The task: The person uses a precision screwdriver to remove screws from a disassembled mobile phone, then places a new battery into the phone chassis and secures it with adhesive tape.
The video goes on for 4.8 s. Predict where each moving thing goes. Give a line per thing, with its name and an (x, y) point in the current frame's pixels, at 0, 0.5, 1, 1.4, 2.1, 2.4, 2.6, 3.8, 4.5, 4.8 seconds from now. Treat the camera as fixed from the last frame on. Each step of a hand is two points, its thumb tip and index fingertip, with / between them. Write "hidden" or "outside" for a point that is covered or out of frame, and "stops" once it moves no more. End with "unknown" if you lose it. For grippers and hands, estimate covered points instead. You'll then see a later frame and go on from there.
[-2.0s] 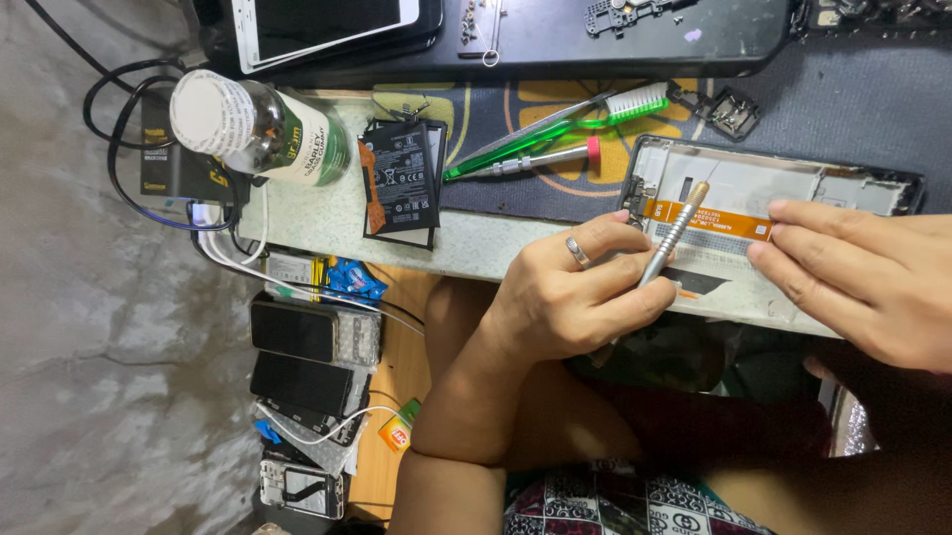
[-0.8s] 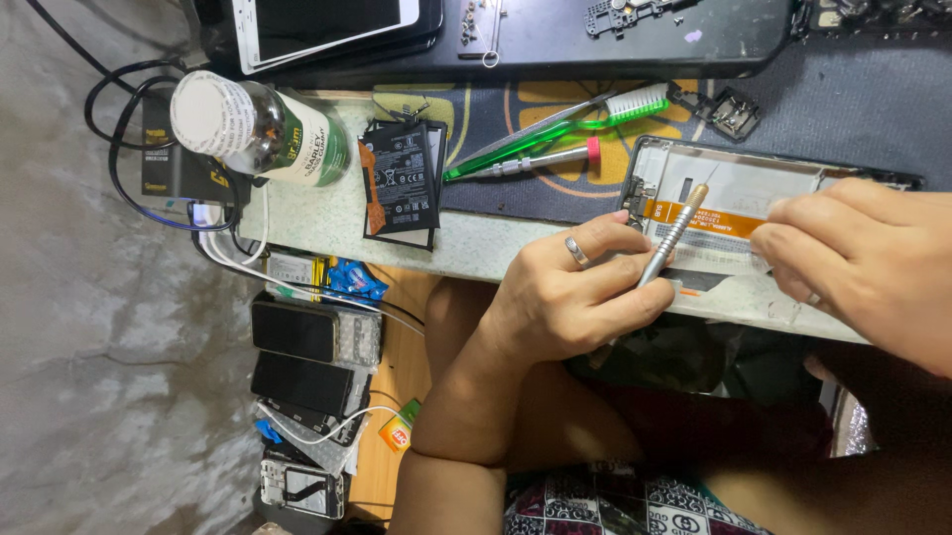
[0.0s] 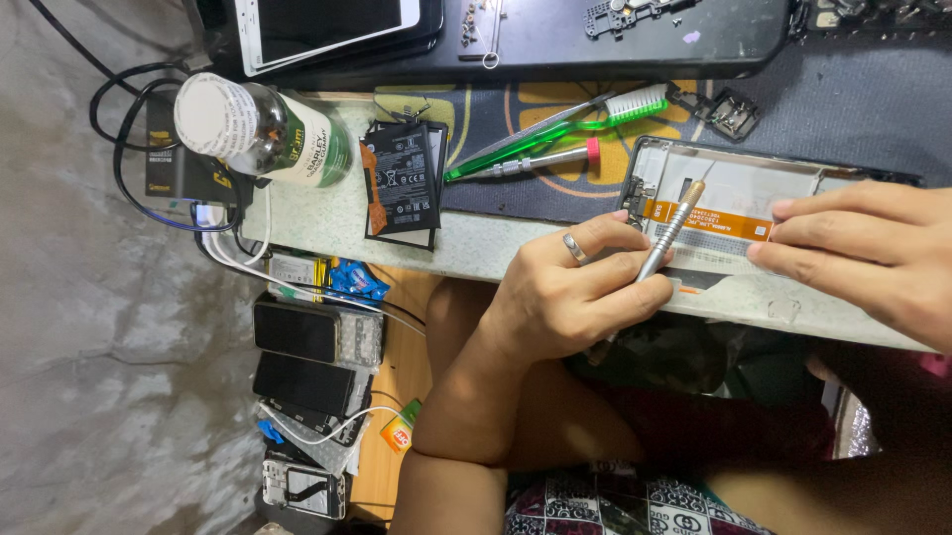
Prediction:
silver precision craft knife: (652, 259) (651, 260) (652, 259) (647, 257) (645, 258) (644, 255) (648, 254) (646, 247) (785, 273) (779, 275)
clear adhesive film with black strip: (726, 272) (726, 272) (727, 273) (720, 271) (717, 270) (719, 271) (720, 270) (717, 265) (730, 253) (728, 252)
left hand: (660, 291)/(664, 281) (657, 296)/(661, 282) (657, 294)/(661, 284) (654, 293)/(657, 279) (653, 295)/(654, 281) (652, 293)/(656, 276) (654, 292)/(658, 278) (652, 283)/(660, 269) (755, 329)/(760, 323) (748, 324)/(751, 324)
right hand: (819, 301)/(759, 243) (824, 296)/(760, 239) (805, 277)/(758, 240) (780, 267)/(748, 238) (769, 262)/(746, 234) (805, 271)/(736, 243) (788, 262)/(747, 236) (750, 271)/(735, 246) (773, 270)/(742, 245) (764, 269)/(742, 243)

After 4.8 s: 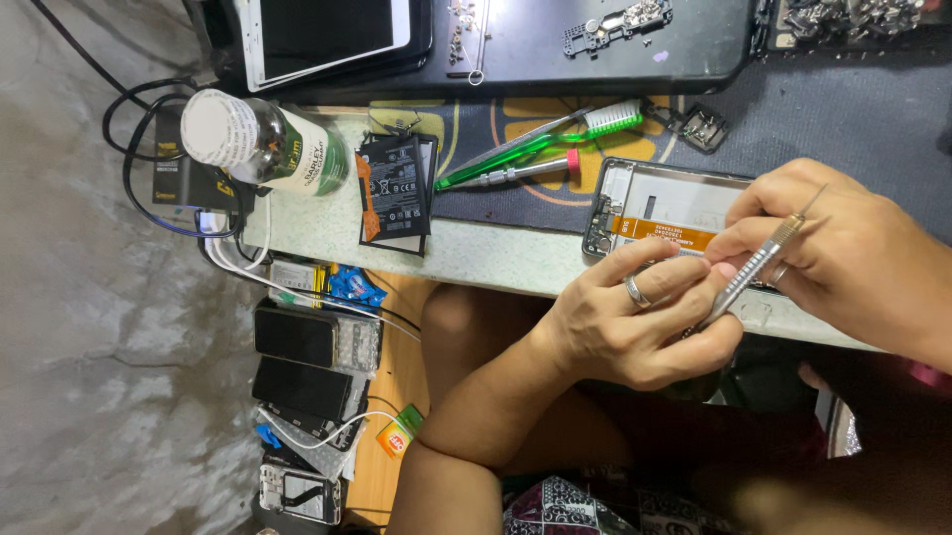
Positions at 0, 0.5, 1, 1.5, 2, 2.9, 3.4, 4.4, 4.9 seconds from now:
silver precision craft knife: (747, 273) (743, 267) (754, 257) (758, 264) (757, 253) (753, 264) (752, 266) (745, 262) (741, 254)
left hand: (721, 321)/(722, 320) (719, 318)/(718, 316) (717, 312)/(723, 310) (716, 312)/(725, 317) (714, 306)/(709, 313) (705, 299)/(698, 327) (704, 302)/(704, 326) (709, 312)/(702, 321) (702, 296)/(695, 311)
right hand: (741, 271)/(719, 247) (743, 268)/(718, 247) (748, 263)/(717, 244) (736, 262)/(716, 248) (744, 266)/(712, 241) (740, 260)/(718, 240) (745, 264)/(719, 242) (747, 264)/(716, 242) (714, 249)/(727, 230)

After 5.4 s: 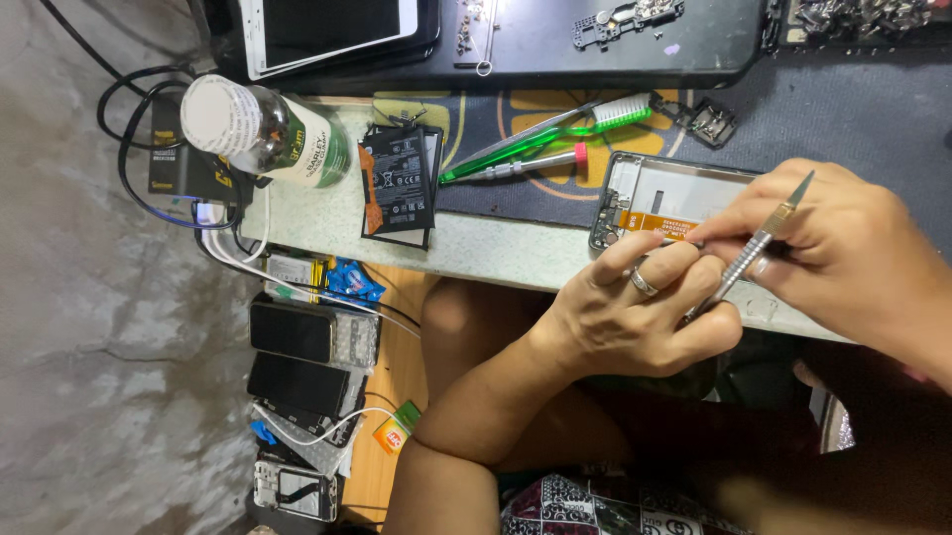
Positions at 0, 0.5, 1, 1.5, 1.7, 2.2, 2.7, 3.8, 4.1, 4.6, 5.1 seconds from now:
silver precision craft knife: (747, 254) (751, 260) (748, 262) (751, 261) (750, 260) (676, 250) (680, 248) (674, 242) (676, 247) (685, 258) (684, 258)
clear adhesive film with black strip: (699, 242) (696, 240) (690, 231) (684, 225) (687, 218) (673, 222) (676, 215) (666, 226) (665, 228) (679, 222) (685, 227)
left hand: (714, 301)/(700, 319) (715, 307)/(697, 318) (715, 304)/(701, 319) (714, 306)/(703, 321) (715, 307)/(702, 319) (659, 285)/(656, 295) (660, 289)/(653, 298) (660, 286)/(654, 289) (659, 295)/(644, 301) (663, 304)/(647, 316) (658, 306)/(646, 310)
right hand: (732, 257)/(708, 227) (730, 247)/(695, 223) (701, 229)/(714, 212) (696, 230)/(693, 219) (690, 218)/(711, 211) (708, 228)/(696, 214) (667, 221)/(702, 208) (688, 219)/(679, 209) (695, 215)/(683, 207) (681, 193)/(701, 191) (712, 227)/(691, 190)

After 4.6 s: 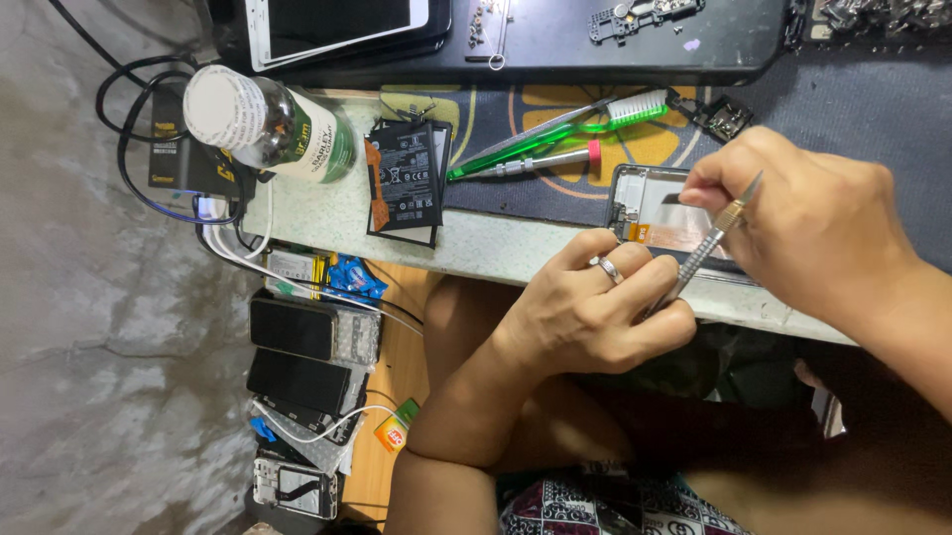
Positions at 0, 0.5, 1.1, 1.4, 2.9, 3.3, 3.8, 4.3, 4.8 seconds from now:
silver precision craft knife: (696, 259) (695, 258) (707, 248) (714, 242) (719, 239) (702, 236) (713, 246) stops
left hand: (672, 305)/(657, 317) (667, 307)/(655, 310) (678, 305)/(672, 300) (695, 303)/(691, 297) (703, 297)/(708, 292) (691, 285)/(700, 288) (699, 298)/(703, 293) (700, 294)/(704, 289) (700, 294)/(711, 287)
right hand: (691, 192)/(713, 189) (721, 226)/(700, 189) (733, 222)/(730, 164) (732, 220)/(754, 126) (741, 209)/(749, 119) (728, 211)/(758, 110) (736, 212)/(757, 104) (733, 211)/(753, 108) (730, 212)/(750, 110)

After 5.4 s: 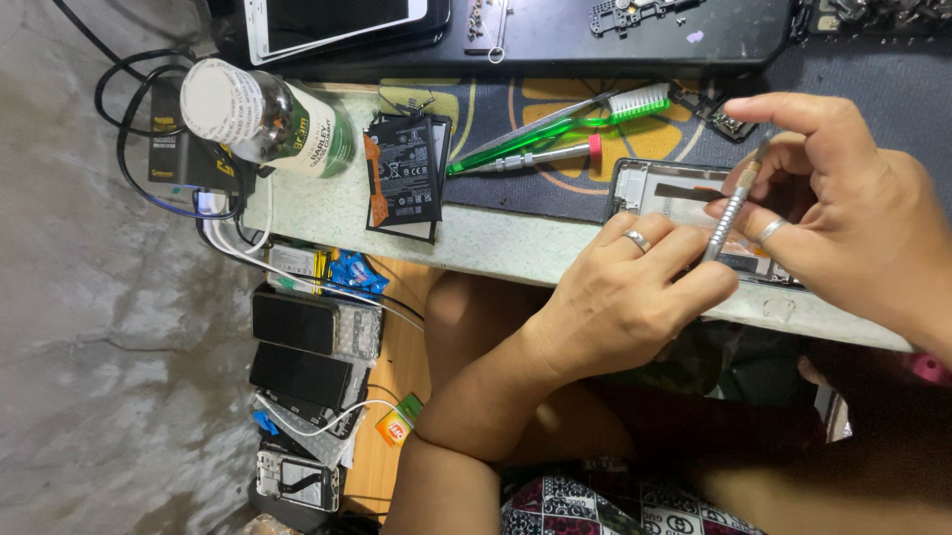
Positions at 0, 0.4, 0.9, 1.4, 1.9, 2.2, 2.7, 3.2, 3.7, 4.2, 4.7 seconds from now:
silver precision craft knife: (718, 238) (624, 218) (651, 224) (661, 218) (649, 221) (642, 219) (644, 296) (666, 269) (654, 258) stops
left hand: (700, 290)/(711, 282) (630, 265)/(660, 223) (657, 236)/(654, 220) (676, 220)/(659, 202) (656, 222)/(640, 206) (652, 225)/(633, 209) (674, 311)/(667, 279) (667, 273)/(675, 249) (683, 270)/(650, 261) (655, 266)/(662, 251) (658, 264)/(664, 250)
right hand: (738, 207)/(748, 105) (729, 198)/(778, 109) (728, 204)/(763, 122) (775, 235)/(724, 231) (755, 279)/(733, 257) (747, 273)/(724, 256) (745, 271)/(724, 258) (737, 297)/(732, 247) (740, 288)/(733, 246) (726, 287)/(714, 240) (733, 286)/(707, 236)

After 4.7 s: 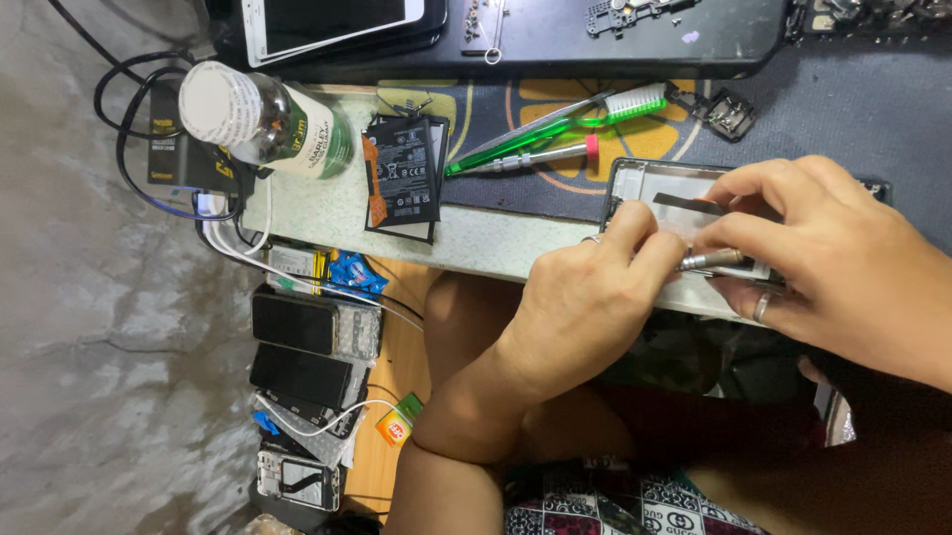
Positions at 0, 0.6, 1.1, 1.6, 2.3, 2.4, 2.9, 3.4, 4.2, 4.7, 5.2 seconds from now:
silver precision craft knife: (654, 266) (654, 268) (653, 276) (635, 268) (636, 257) (633, 255) (632, 254) stops
left hand: (657, 267)/(662, 253) (654, 268)/(660, 257) (658, 273)/(667, 262) (638, 266)/(653, 258) (661, 260)/(664, 245) (665, 263)/(658, 248) (662, 264)/(649, 249) (662, 265)/(649, 249) (662, 266)/(642, 253) (663, 266)/(636, 252) (662, 268)/(646, 248)
right hand: (732, 288)/(705, 238) (723, 285)/(718, 245) (735, 286)/(712, 244) (726, 287)/(726, 256) (731, 286)/(732, 259) (730, 288)/(731, 258) (729, 286)/(727, 256) (729, 286)/(731, 256) (729, 289)/(734, 259) (728, 293)/(723, 250) (729, 294)/(724, 248)

